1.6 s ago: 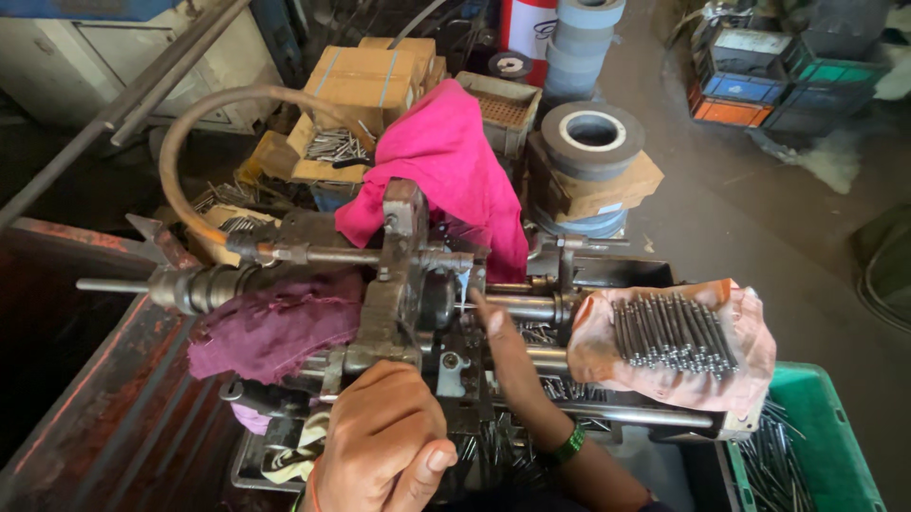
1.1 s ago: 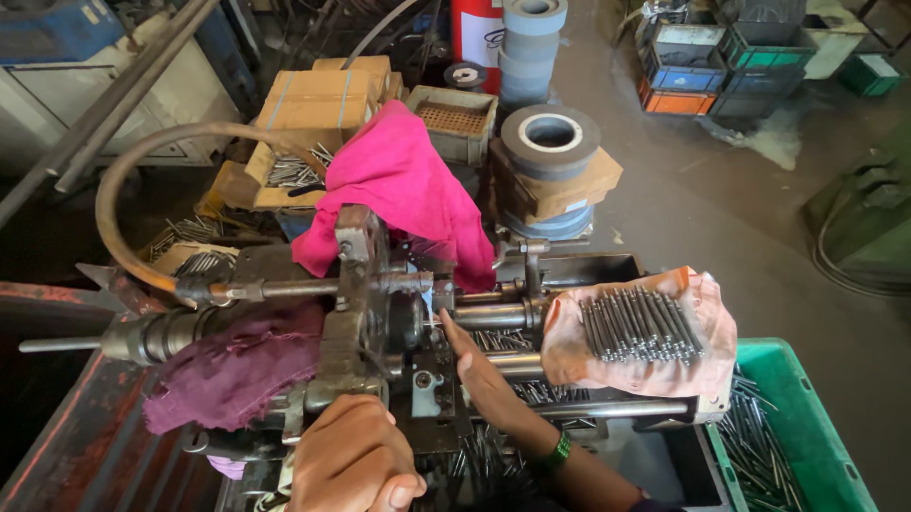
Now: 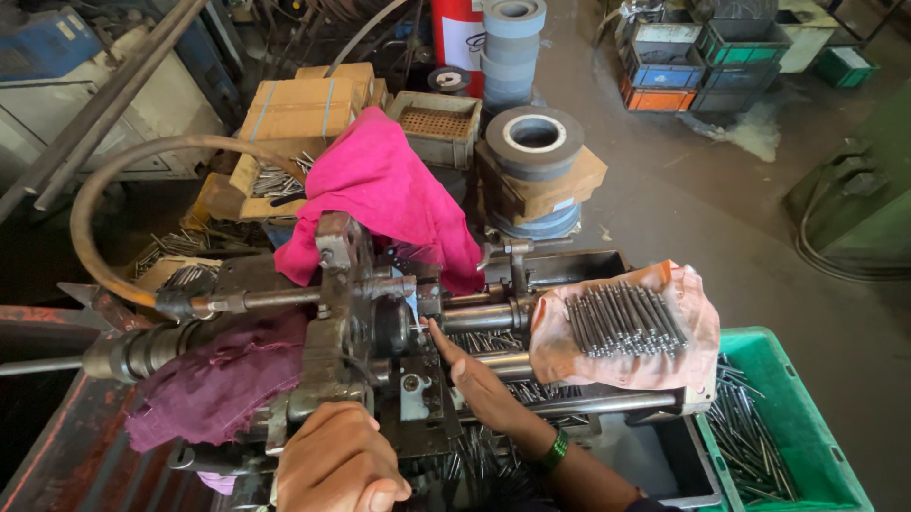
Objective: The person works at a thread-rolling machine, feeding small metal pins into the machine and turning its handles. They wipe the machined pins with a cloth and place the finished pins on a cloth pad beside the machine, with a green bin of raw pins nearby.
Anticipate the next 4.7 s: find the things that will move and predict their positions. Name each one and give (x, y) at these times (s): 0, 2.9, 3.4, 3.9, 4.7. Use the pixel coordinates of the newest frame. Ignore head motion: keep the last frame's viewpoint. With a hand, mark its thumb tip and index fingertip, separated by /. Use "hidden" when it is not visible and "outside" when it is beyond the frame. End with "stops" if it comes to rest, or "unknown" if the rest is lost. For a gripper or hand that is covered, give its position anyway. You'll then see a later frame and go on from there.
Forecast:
right hand: (458, 361)/(435, 323) (427, 357)/(414, 308) (425, 354)/(410, 310) (436, 366)/(422, 319) (653, 284)/(657, 279)

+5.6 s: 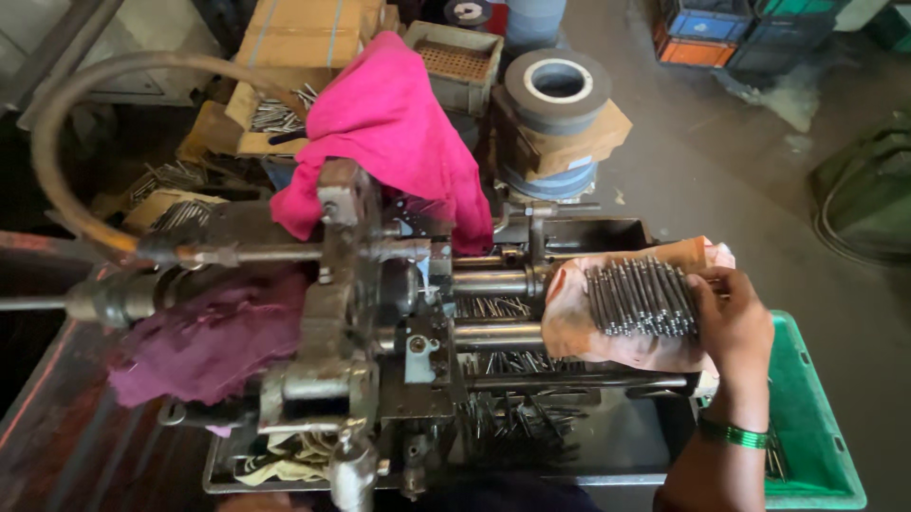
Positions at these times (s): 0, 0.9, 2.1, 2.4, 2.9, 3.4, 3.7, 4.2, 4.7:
metal machine lever handle: (352, 469) (346, 424) (339, 421) (343, 422) (343, 424) (339, 420) (341, 427) (345, 436) (349, 436)
small steel pin: hidden (453, 280) (452, 294) (451, 297) (449, 299) (449, 298) (449, 299) (448, 297) (433, 288)
left hand: (291, 485)/(289, 448) (426, 438)/(374, 471) (411, 448)/(360, 476) (411, 446)/(362, 478) (407, 443)/(366, 475) (402, 433)/(366, 469) (404, 436)/(366, 473) (410, 442)/(370, 475) (418, 444)/(375, 478)
right hand: (696, 278)/(709, 277) (468, 285)/(458, 279) (464, 296)/(455, 293) (465, 296)/(454, 289) (465, 297)/(455, 295) (462, 297)/(455, 296) (462, 297)/(455, 296) (459, 297)/(455, 297) (445, 285)/(448, 285)

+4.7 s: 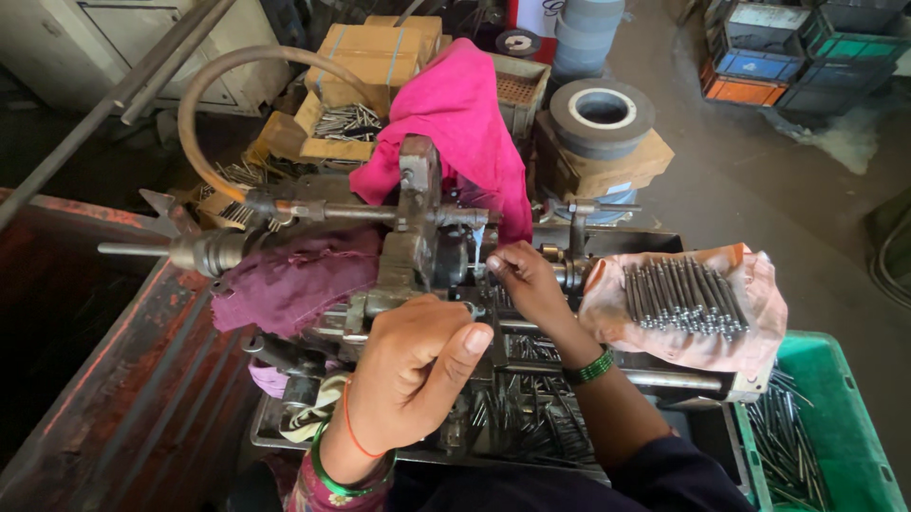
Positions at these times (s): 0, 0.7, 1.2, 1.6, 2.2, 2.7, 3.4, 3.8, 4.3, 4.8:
small steel pin: (480, 266) (479, 263) (478, 264) (478, 264) (500, 261) (519, 259) (486, 269) (476, 269) hidden hidden
left hand: (484, 329)/(443, 364) (490, 321)/(461, 353) (488, 323)/(450, 359) (487, 323)/(455, 360) (507, 320)/(501, 331) (491, 331)/(464, 364) (480, 330)/(442, 366) (477, 331)/(439, 368) (459, 336)/(433, 379) (456, 334)/(431, 379)
right hand: (491, 263)/(493, 265) (487, 261)/(494, 266) (482, 263)/(493, 270) (484, 264)/(495, 270) (499, 279)/(492, 264) (540, 262)/(538, 259) (513, 271)/(497, 256) (509, 271)/(478, 244) (586, 273)/(589, 244) (675, 275)/(684, 246)

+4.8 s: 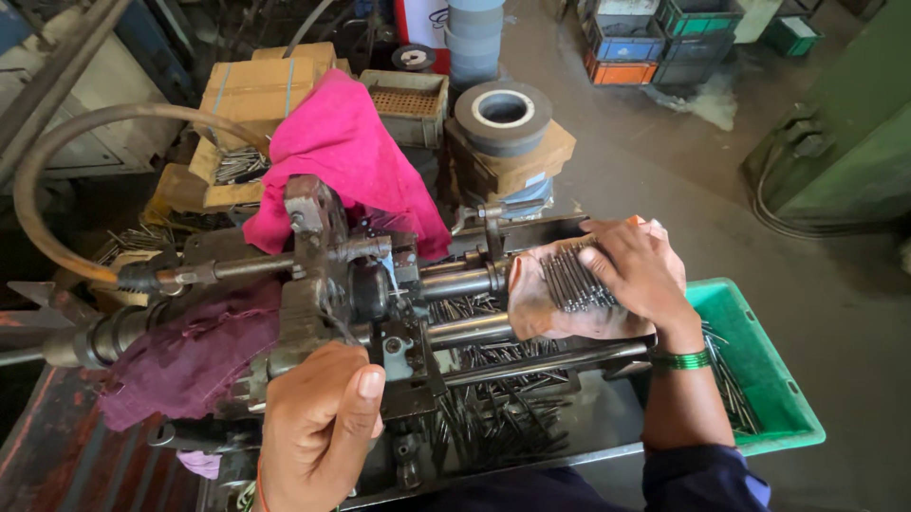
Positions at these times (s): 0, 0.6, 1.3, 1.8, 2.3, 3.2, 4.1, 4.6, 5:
left hand: (372, 372)/(359, 423) (373, 370)/(360, 424) (375, 370)/(358, 423) (378, 368)/(360, 421) (379, 370)/(362, 421) (385, 371)/(363, 423) (389, 364)/(368, 418) (386, 369)/(370, 419) (388, 372)/(362, 420)
right hand: (585, 257)/(587, 228) (561, 302)/(563, 241) (581, 323)/(553, 244) (584, 322)/(554, 247) (566, 315)/(550, 253) (559, 308)/(548, 253) (450, 278)/(442, 275) (450, 283)/(442, 280) (451, 286)/(441, 282)

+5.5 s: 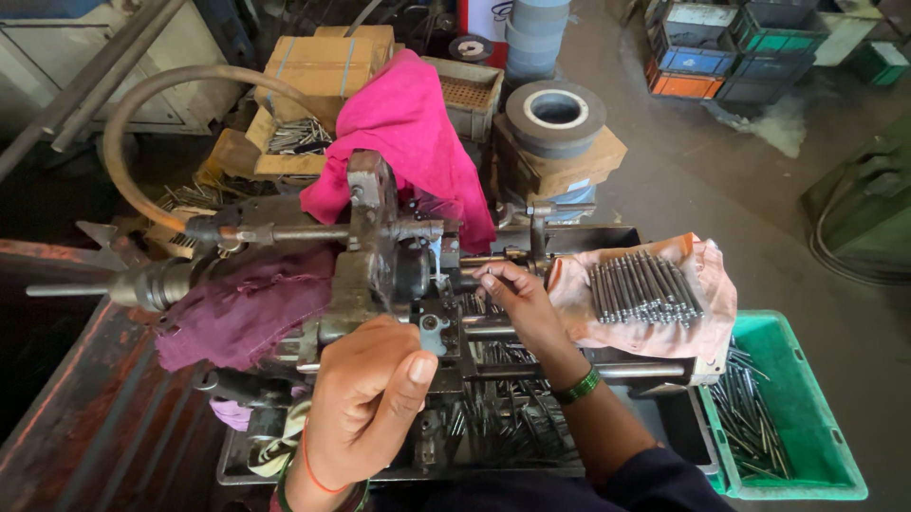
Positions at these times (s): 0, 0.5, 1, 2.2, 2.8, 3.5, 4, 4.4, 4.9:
left hand: (428, 356)/(396, 396) (427, 357)/(391, 395) (427, 358)/(394, 395) (417, 350)/(391, 388) (416, 351)/(389, 390) (422, 352)/(385, 393) (421, 352)/(388, 392) (418, 348)/(389, 390) (412, 344)/(388, 386)

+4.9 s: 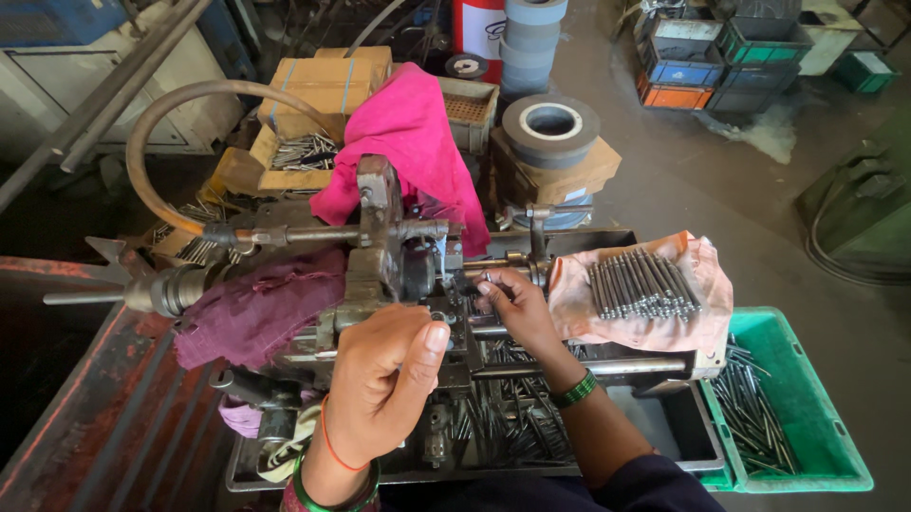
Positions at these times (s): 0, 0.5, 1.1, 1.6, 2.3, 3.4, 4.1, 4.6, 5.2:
small steel pin: (474, 282) (474, 282) (456, 280) (441, 274) (436, 276) (471, 271) (458, 274) (466, 272) (453, 277)
right hand: (481, 284)/(476, 277) (481, 285)/(476, 277) (461, 281)/(461, 278) (447, 275)/(457, 278) (441, 276)/(451, 280) (487, 268)/(491, 270) (476, 273)/(478, 279) (498, 263)/(487, 259) (477, 276)/(466, 266)

